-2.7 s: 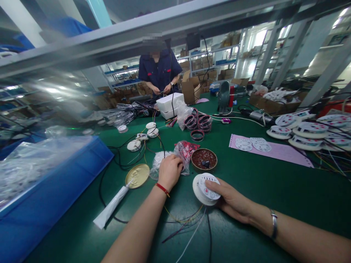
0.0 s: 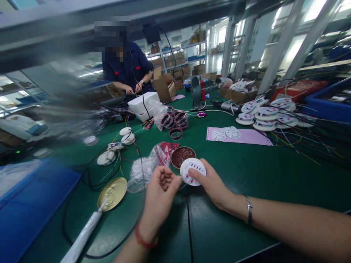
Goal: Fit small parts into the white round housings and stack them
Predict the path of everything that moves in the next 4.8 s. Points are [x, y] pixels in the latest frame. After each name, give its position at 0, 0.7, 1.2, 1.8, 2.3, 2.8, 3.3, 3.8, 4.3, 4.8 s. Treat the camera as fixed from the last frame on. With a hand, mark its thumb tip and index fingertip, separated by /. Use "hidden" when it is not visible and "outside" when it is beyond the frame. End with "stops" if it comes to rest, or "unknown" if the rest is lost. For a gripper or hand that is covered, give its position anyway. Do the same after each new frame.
white round housing with wires: [193, 172] [195, 170] [192, 173] [193, 172] [192, 174] [191, 172] [188, 189] [188, 189] [187, 188] [192, 177]
left hand: [179, 176]/[171, 175] [183, 196]/[183, 201] [187, 184]/[186, 184] [193, 186]/[194, 188] [191, 183]/[182, 186] [153, 165]/[153, 167] [155, 173]/[159, 173] [159, 172]/[160, 173] [153, 169]/[156, 170] [193, 191]/[192, 192]
right hand: [188, 169]/[191, 166] [193, 162]/[185, 164] [186, 172]/[190, 169] [189, 171]/[193, 171] [188, 173]/[193, 170] [190, 166]/[185, 164] [184, 183]/[179, 182] [184, 184]/[179, 183] [184, 182]/[180, 179] [188, 174]/[191, 173]

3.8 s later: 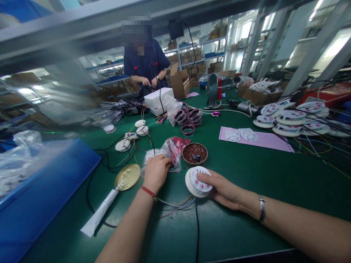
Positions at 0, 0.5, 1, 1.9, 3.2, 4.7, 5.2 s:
white round housing with wires: [199, 181] [199, 181] [203, 171] [205, 169] [205, 164] hidden outside
left hand: [170, 164]/[172, 165] [166, 159]/[169, 161] [204, 184]/[203, 184] [206, 181]/[209, 182] [196, 177]/[188, 152] unknown
right hand: [197, 175]/[191, 175] [196, 174]/[192, 171] [200, 168]/[202, 167] [203, 168]/[201, 165] [205, 162]/[198, 156] unknown

